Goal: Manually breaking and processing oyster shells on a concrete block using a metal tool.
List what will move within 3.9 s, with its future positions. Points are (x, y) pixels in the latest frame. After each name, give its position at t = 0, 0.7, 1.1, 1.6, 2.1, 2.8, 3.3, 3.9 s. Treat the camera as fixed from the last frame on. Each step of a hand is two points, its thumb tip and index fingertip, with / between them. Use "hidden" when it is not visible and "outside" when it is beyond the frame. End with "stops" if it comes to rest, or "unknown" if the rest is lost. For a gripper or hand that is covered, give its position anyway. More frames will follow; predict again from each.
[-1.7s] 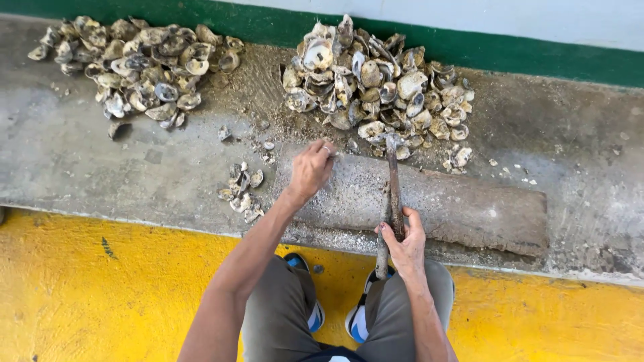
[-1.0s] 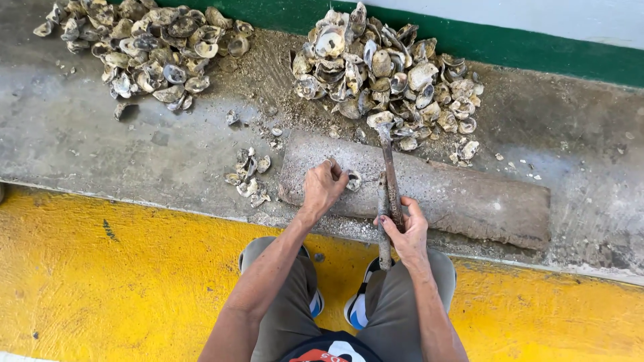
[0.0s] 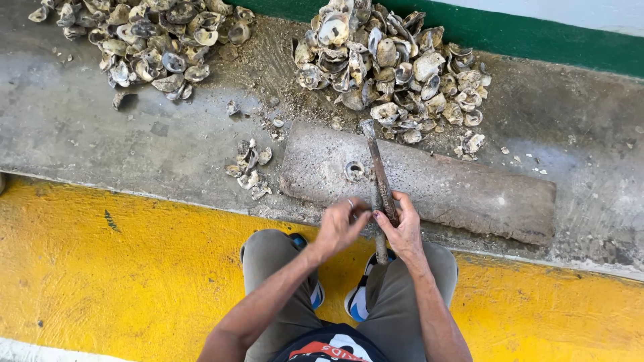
hammer with brown handle: (381, 176) (386, 189) (380, 200) (377, 195) (390, 188) (383, 184) (396, 184) (377, 181)
grey rod with punch spike: (379, 221) (364, 212) (363, 216) (357, 215) (358, 219) (358, 215) (355, 217) (362, 219)
left hand: (366, 213)/(365, 205) (363, 241)/(353, 206) (360, 237)/(353, 204) (354, 235)/(350, 205) (352, 235)/(348, 206) (353, 238)/(349, 207) (352, 239)/(348, 208) (361, 242)/(355, 211)
right hand: (376, 213)/(386, 195) (396, 225)/(404, 201) (394, 233)/(396, 211) (393, 230)/(393, 205) (406, 230)/(410, 203) (401, 230)/(404, 201) (407, 227)/(414, 200) (368, 221)/(383, 200)

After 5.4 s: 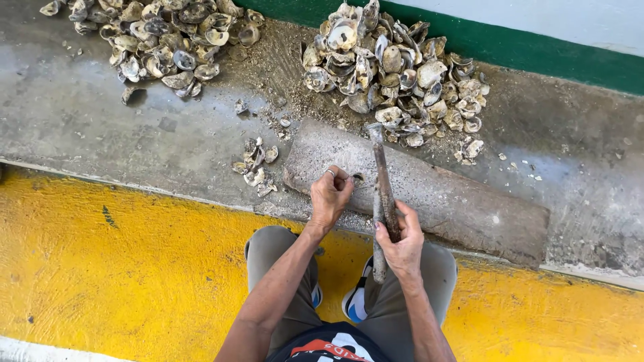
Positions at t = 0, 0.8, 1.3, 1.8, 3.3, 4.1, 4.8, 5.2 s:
hammer with brown handle: (384, 181) (407, 169) (408, 169) (409, 167) (390, 170) (375, 167) (387, 188) (388, 181)
grey rod with punch spike: (378, 229) (396, 216) (397, 214) (397, 213) (385, 215) (370, 217) (357, 202) (357, 202)
oyster shell with dark hollow: (355, 178) (337, 173) (212, 64) (165, 21) stops
grey-white oyster shell: (358, 103) (358, 103) (358, 103) (358, 103) (356, 188) (363, 183) stops
left hand: (350, 179)/(345, 181) (334, 172)/(329, 169) (199, 74)/(197, 75) (345, 113)/(350, 98) (346, 176)/(352, 174) (369, 230)/(362, 212) (350, 215)/(353, 197) (348, 215)/(352, 200)
right hand: (377, 225)/(394, 203) (398, 206)/(409, 190) (399, 203)/(409, 190) (397, 204)/(407, 190) (381, 209)/(398, 187) (373, 202)/(384, 185) (397, 220)/(400, 195) (400, 218)/(402, 191)

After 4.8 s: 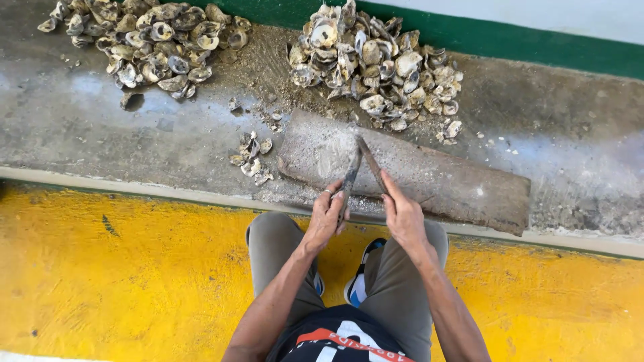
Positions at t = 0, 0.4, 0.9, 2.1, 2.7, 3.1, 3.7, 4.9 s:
hammer with brown handle: (373, 166) (374, 163) (383, 164) (373, 155) (377, 158) (386, 156) (383, 157) (391, 183)
grey rod with punch spike: (348, 184) (348, 184) (347, 180) (348, 181) (370, 198) (378, 193) (379, 199) (384, 237)
grey-white oyster shell: (352, 166) (352, 166) (352, 166) (352, 166) (352, 166) (355, 167) (272, 92) hidden
left hand: (342, 195)/(344, 181) (340, 195)/(344, 185) (337, 191)/(341, 181) (342, 201)/(342, 191) (360, 168)/(341, 152) (366, 175)/(353, 157) (270, 102)/(266, 95) (340, 143)/(329, 124)
right hand: (384, 196)/(385, 170) (388, 196)/(388, 171) (398, 196)/(398, 172) (379, 190)/(384, 173) (371, 191)/(381, 173) (378, 187)/(387, 168) (378, 193)/(387, 175) (380, 227)/(394, 207)

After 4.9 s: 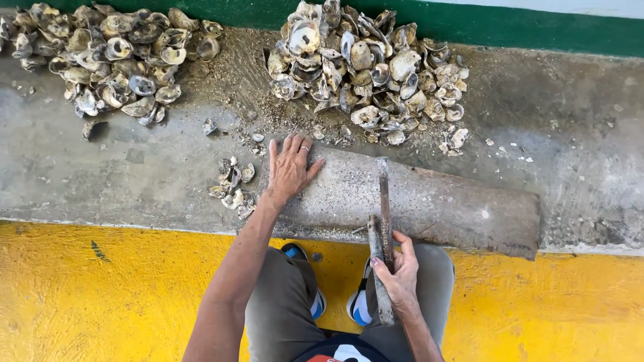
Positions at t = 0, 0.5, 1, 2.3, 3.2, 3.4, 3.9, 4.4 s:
hammer with brown handle: (384, 206) (391, 202) (392, 166) (389, 160) (370, 175) (367, 173) (382, 190) (385, 193)
grey rod with punch spike: (379, 269) (390, 266) (388, 224) (384, 221) (369, 225) (363, 220) (356, 222) (355, 218)
long grey-brown slab: (401, 201) (398, 186) (399, 193) stops
pale oyster shell: (365, 116) (365, 116) (365, 116) (348, 191) (345, 204) stops
left hand: (324, 161)/(310, 139) (314, 165)/(297, 144) (331, 147)/(321, 128) (337, 191)/(334, 199) (375, 249)/(356, 223) (365, 242)/(353, 216) (353, 241)/(346, 212) (353, 243)/(348, 216)
right hand: (373, 259)/(389, 233) (383, 257)/(396, 227) (382, 217)/(400, 190) (379, 216)/(394, 187) (366, 214)/(378, 192) (378, 214)/(382, 197) (408, 237)/(408, 211) (407, 234)/(408, 208)

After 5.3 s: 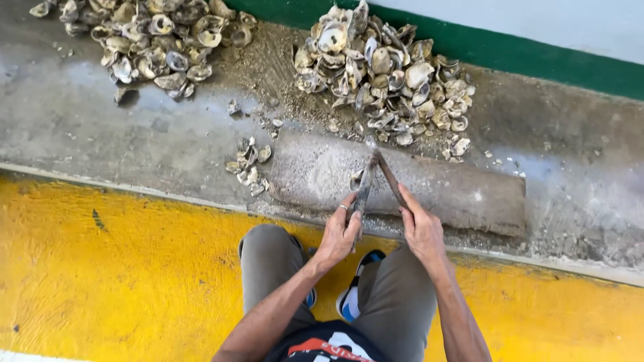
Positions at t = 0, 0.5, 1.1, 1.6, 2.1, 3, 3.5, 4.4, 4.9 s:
hammer with brown handle: (388, 176) (383, 172) (383, 168) (383, 159) (389, 159) (392, 164) (409, 154) (413, 153) (422, 150)
grey rod with punch spike: (361, 195) (362, 199) (364, 199) (377, 209) (381, 209) (389, 213) (395, 207) (398, 204) (399, 203)
pale oyster shell: (356, 180) (356, 180) (356, 180) (356, 180) (366, 171) (367, 178) (311, 135) hidden hidden
small grey oyster shell: hidden hidden hidden hidden hidden hidden (381, 116) (385, 116) (365, 169)
left hand: (359, 215)/(357, 194) (359, 215)/(356, 195) (359, 220)/(356, 200) (364, 206)/(360, 194) (367, 198)/(356, 166) (356, 181)/(355, 173) (299, 138)/(311, 143) (379, 134)/(384, 125) (360, 185)/(362, 178)
right hand: (403, 209)/(403, 184) (399, 213)/(400, 189) (398, 206)/(403, 187) (375, 195)/(388, 176) (379, 195)/(393, 176) (384, 203)/(396, 179) (395, 193)/(408, 177) (398, 189)/(411, 174) (401, 189)/(420, 172)

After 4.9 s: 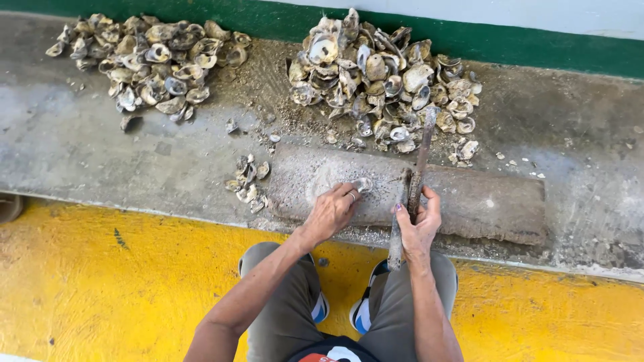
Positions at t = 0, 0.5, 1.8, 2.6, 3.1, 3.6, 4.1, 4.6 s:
hammer with brown handle: (421, 163) (405, 166) (404, 168) (371, 191) (369, 194) (367, 200) (390, 189) (388, 188)
grey rod with punch spike: (399, 220) (393, 226) (331, 206) stops
left hand: (356, 203)/(357, 196) (383, 240)/(380, 218) (323, 218)/(317, 206) stops
right hand: (400, 205)/(419, 186) (391, 214)/(409, 190) (389, 210)/(406, 191) (382, 224)/(388, 199) (387, 237)/(387, 211) (382, 239)/(381, 213) (399, 243)/(405, 215) (397, 243)/(404, 215)

